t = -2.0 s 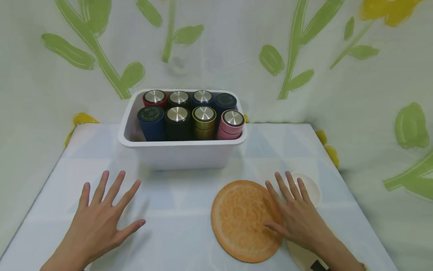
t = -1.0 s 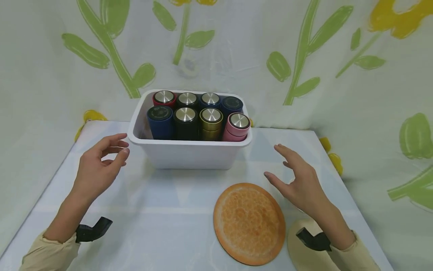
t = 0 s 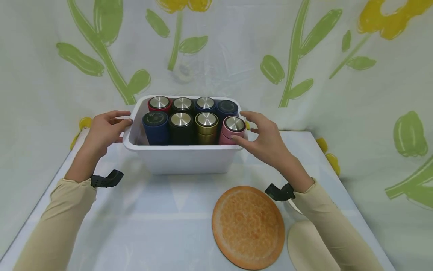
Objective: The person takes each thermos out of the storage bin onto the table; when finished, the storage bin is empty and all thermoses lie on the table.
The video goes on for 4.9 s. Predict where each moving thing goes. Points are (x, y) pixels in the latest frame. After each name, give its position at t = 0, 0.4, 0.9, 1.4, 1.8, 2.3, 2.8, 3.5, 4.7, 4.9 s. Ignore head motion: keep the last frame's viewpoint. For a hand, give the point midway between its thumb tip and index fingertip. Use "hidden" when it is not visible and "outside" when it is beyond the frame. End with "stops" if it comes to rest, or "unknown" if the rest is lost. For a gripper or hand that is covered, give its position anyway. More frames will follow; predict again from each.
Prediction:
pink thermos: (231, 132) (232, 133) (230, 133) (231, 133) (233, 128) (237, 116) (247, 97) (279, 78) (252, 112) (249, 114)
right hand: (236, 127) (229, 126) (226, 127) (227, 126) (233, 116) (238, 92) (255, 65) (293, 41) (255, 90) (252, 96)

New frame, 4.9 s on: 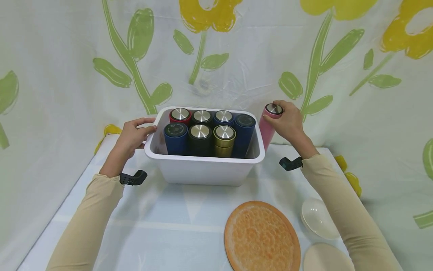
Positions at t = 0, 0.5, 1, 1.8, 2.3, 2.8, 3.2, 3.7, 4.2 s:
navy thermos with black top: (243, 135) (243, 135) (243, 135) (243, 135) (243, 135) (242, 135) (242, 135) (245, 134) (250, 126)
right hand: (269, 109) (267, 112) (270, 110) (252, 105) (239, 119) (238, 123) (238, 124) (242, 118) (249, 106)

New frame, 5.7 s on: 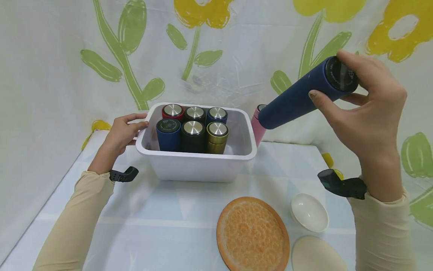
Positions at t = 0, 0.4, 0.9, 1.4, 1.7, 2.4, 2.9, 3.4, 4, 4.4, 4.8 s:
navy thermos with black top: (304, 95) (318, 99) (311, 109) (295, 118) (288, 124) (282, 132) (281, 133) (286, 133) stops
right hand: (326, 74) (335, 78) (324, 87) (305, 98) (297, 105) (288, 112) (288, 112) (294, 103) (280, 104) (259, 114) (247, 121)

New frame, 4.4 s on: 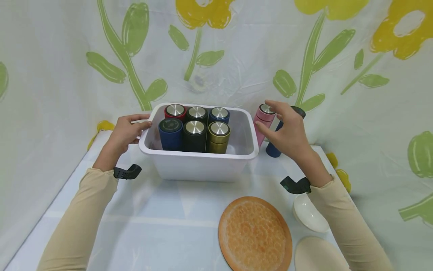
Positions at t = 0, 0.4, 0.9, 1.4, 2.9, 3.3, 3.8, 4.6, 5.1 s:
gold thermos: (219, 139) (219, 139) (219, 139) (218, 139) (232, 134) (239, 130) (245, 125) (273, 123) (299, 128)
right hand: (261, 113) (248, 120) (222, 129) (214, 130) (230, 122) (240, 113) (251, 107) (285, 112) (315, 119)

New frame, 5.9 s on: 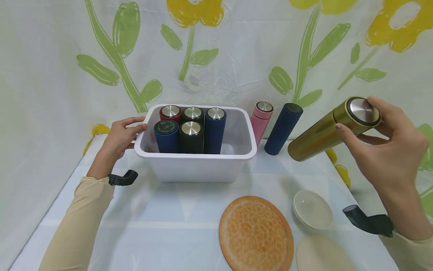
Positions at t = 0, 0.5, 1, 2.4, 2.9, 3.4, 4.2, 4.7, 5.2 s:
gold thermos: (332, 130) hidden (324, 127) (309, 131) stops
right hand: (351, 114) (352, 109) (340, 106) (317, 113) (322, 110) (326, 102) (296, 109) (273, 112) (250, 114)

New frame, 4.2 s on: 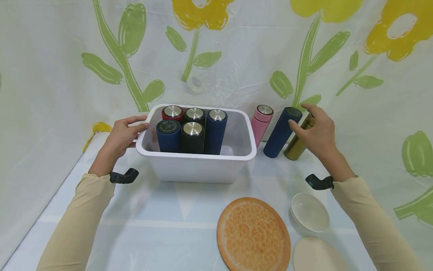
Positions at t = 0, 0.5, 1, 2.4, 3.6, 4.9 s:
blue thermos with silver top: (215, 132) (215, 132) (215, 132) (215, 132) (219, 134) (242, 131)
right hand: (296, 112) (273, 115) (251, 116) (213, 117) (217, 123) (252, 124)

